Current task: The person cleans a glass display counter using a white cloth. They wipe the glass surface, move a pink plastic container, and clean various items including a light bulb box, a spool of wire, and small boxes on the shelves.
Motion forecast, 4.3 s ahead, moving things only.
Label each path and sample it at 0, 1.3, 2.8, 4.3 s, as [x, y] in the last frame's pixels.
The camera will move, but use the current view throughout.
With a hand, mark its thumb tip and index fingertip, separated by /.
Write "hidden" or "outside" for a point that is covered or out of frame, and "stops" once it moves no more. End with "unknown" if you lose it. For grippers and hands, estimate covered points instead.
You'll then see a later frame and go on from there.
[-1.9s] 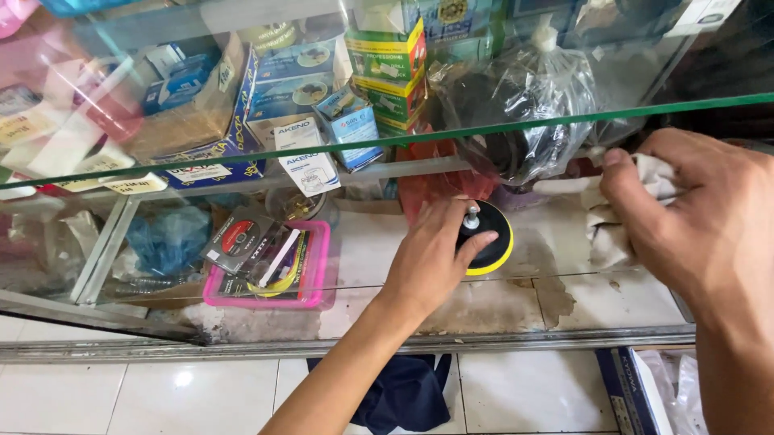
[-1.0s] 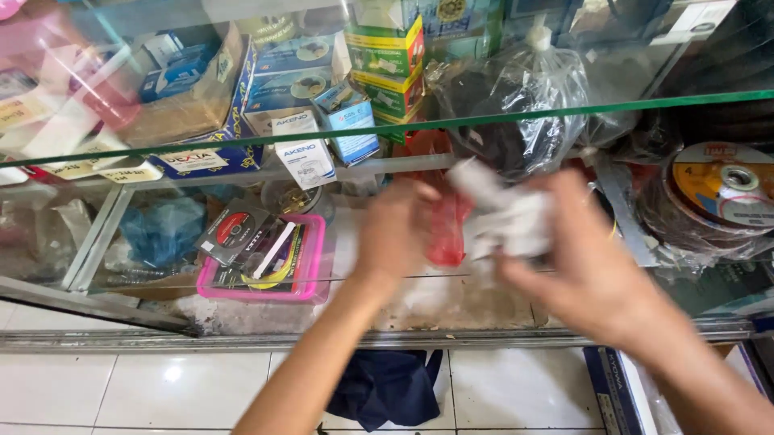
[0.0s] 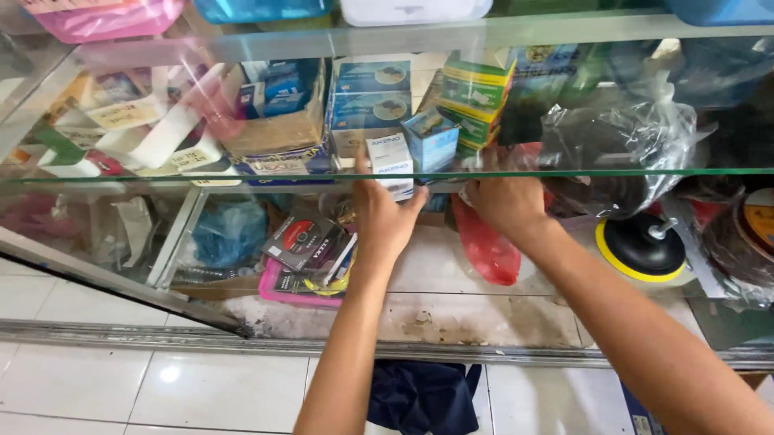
white cloth: hidden [419, 159] [418, 195] [429, 201]
white AKENO bulb box: [391, 164] [391, 207] [394, 212] [411, 223]
left hand: [419, 188]/[358, 147] [427, 217]/[379, 177] [403, 229]/[386, 188] [440, 232]/[417, 191]
right hand: [466, 178]/[489, 171] [403, 172]/[419, 141] [418, 232]/[412, 207] [436, 220]/[442, 193]

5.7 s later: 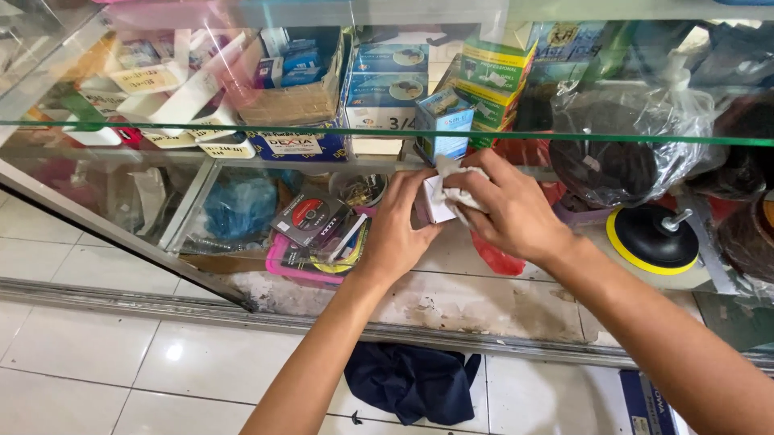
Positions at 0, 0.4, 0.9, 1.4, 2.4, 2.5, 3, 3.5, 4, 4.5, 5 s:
white cloth: [460, 187] [484, 176] [498, 198] [428, 182] [459, 184] [444, 173] [477, 198] [447, 158] [429, 168] [434, 177] [464, 165]
white AKENO bulb box: [437, 199] [457, 206] [442, 199] [425, 203] [414, 180] [415, 183] [429, 185] [419, 197] [406, 192] [412, 198] [431, 192]
left hand: [442, 221]/[435, 172] [445, 227]/[449, 178] [452, 219]/[432, 170] [449, 230]/[426, 184] [426, 183]/[397, 168] [427, 181]/[397, 171] [442, 205]/[411, 159] [404, 166]/[404, 164] [394, 159]/[397, 160] [402, 162]/[409, 158] [427, 163]/[407, 162]
right hand: [459, 199]/[452, 183] [470, 167]/[472, 150] [481, 173]/[475, 160] [439, 203]/[424, 182] [452, 200]/[449, 167] [439, 214]/[444, 165] [454, 187]/[459, 177] [445, 206]/[432, 170] [438, 211]/[418, 174] [440, 222]/[421, 187] [466, 195]/[452, 161]

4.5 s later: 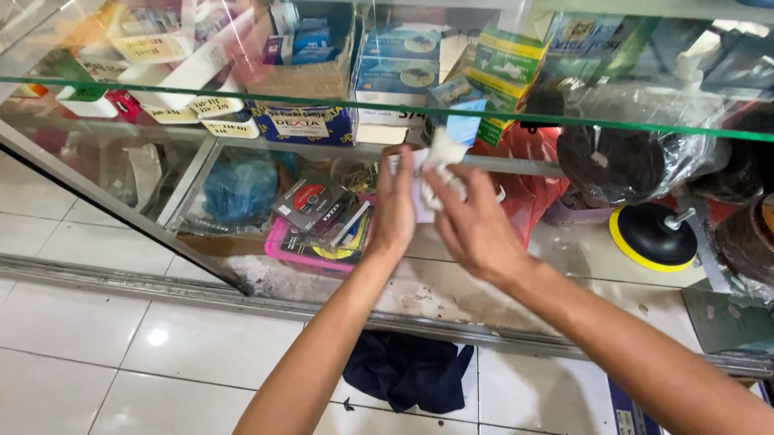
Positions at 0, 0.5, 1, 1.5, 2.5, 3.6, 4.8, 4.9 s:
white cloth: [443, 167] [473, 156] [465, 223] [517, 174] [479, 201] stops
white AKENO bulb box: [418, 187] [438, 183] [378, 157] [486, 168] [549, 155] stops
small blue picture box: [457, 111] [457, 111] [457, 111] [457, 111] [496, 130] [514, 122] stops
blue and white 3/4 valve box: [397, 89] [397, 89] [397, 89] [397, 89] [397, 89] [398, 95] [403, 145] [401, 148]
left hand: [413, 150]/[418, 147] [438, 152]/[415, 151] [372, 127]/[345, 127] [468, 189]/[455, 148] [475, 165]/[463, 131] [397, 155]/[391, 80] [392, 174]/[377, 117] [396, 175]/[370, 118]
right hand: [446, 213]/[428, 176] [474, 187]/[461, 152] [461, 200]/[457, 208] [477, 190]/[510, 155] [462, 204]/[489, 189] [458, 206]/[479, 191] [470, 225]/[479, 185] [479, 214]/[485, 174]

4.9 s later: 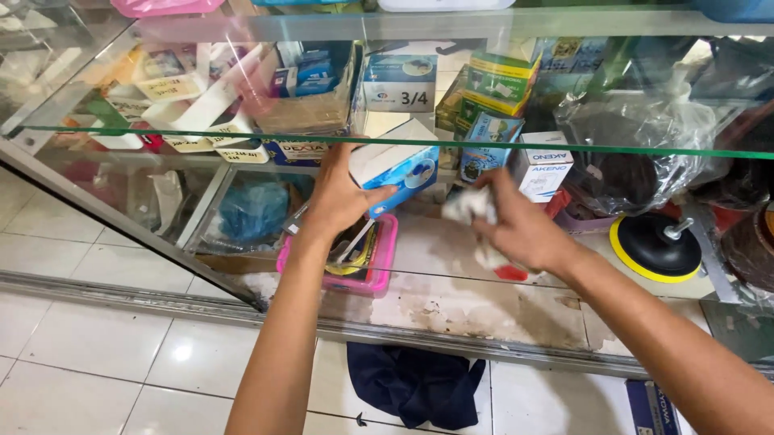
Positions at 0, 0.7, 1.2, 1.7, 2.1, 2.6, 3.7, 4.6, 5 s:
white cloth: [472, 213] [458, 159] [468, 170] [450, 167] [472, 162] [447, 182] [407, 188] [401, 203] [442, 169]
blue and white 3/4 valve box: [397, 166] [419, 191] [425, 192] [418, 194] [422, 192] [400, 177] [391, 177] [427, 183] [389, 194]
left hand: [393, 191]/[366, 139] [419, 226]/[402, 173] [421, 222]/[404, 176] [418, 228]/[402, 176] [424, 234]/[395, 174] [394, 226]/[363, 161] [390, 210]/[340, 159] [395, 226]/[388, 174] [393, 234]/[357, 166]
right hand: [474, 226]/[479, 188] [451, 208]/[448, 176] [462, 196]/[465, 171] [438, 217]/[439, 186] [471, 183]/[476, 157] [445, 194]/[448, 166] [415, 222]/[408, 194] [399, 245]/[389, 223] [443, 198]/[435, 171]

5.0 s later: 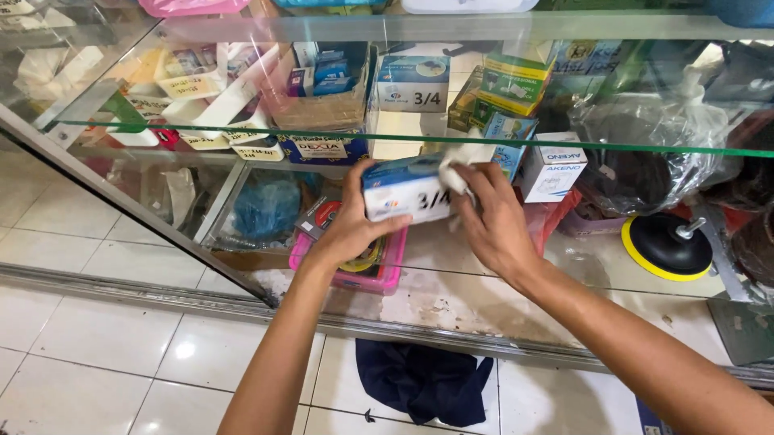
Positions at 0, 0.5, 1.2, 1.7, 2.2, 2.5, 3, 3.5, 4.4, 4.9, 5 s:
white cloth: [460, 167] [469, 200] [452, 198] [474, 118] [415, 178] [441, 167] [439, 157] [482, 196] [408, 184] [459, 128] [451, 142]
blue and white 3/4 valve box: [409, 191] [420, 192] [397, 181] [413, 182] [418, 211] [419, 201] [397, 174] [424, 165] [417, 166] [438, 204] [425, 206]
left hand: [410, 230]/[375, 163] [417, 236]/[386, 157] [421, 226]/[353, 153] [437, 233]/[373, 159] [421, 256]/[386, 158] [417, 240]/[377, 158] [403, 162]/[371, 158] [426, 218]/[390, 161] [421, 225]/[387, 176] [449, 252]/[432, 181] [436, 247]/[407, 173]
right hand: [461, 196]/[452, 169] [426, 217]/[403, 192] [447, 199]/[432, 185] [460, 178]/[456, 135] [439, 212]/[421, 204] [453, 202]/[437, 184] [436, 202]/[422, 189] [460, 168]/[469, 144] [424, 223]/[401, 202] [475, 180]/[449, 154] [465, 191]/[440, 167]

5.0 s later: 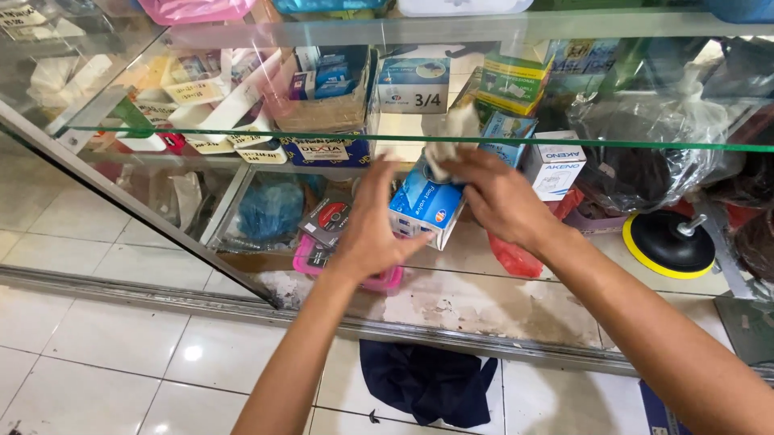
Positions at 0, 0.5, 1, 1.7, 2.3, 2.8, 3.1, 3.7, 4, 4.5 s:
white cloth: [452, 139] [438, 145] [468, 175] [482, 248] [439, 194] [434, 200] [427, 197] [413, 189] [459, 199] [456, 205]
blue and white 3/4 valve box: [427, 203] [426, 202] [402, 200] [415, 222] [398, 205] [421, 140] [417, 117] [421, 108] stops
open cardboard box of small packs: [323, 89] [323, 89] [323, 89] [323, 89] [323, 89] [323, 89] [323, 89] [323, 89] [327, 88] [307, 85]
left hand: [438, 244]/[409, 171] [446, 248]/[407, 186] [387, 213]/[375, 164] [409, 189]/[390, 175] [398, 249]/[372, 198] [398, 202]/[393, 183] [397, 198]/[395, 183] [328, 177]/[280, 146] [365, 127]/[265, 98] [344, 105]/[241, 91]
right hand: [467, 187]/[441, 164] [445, 195]/[427, 175] [476, 180]/[466, 169] [427, 217]/[440, 195] [418, 234]/[425, 148] [425, 181]/[439, 169] [416, 167]/[414, 142] [407, 158]/[412, 142] [393, 170]/[400, 155] [394, 174]/[397, 167]

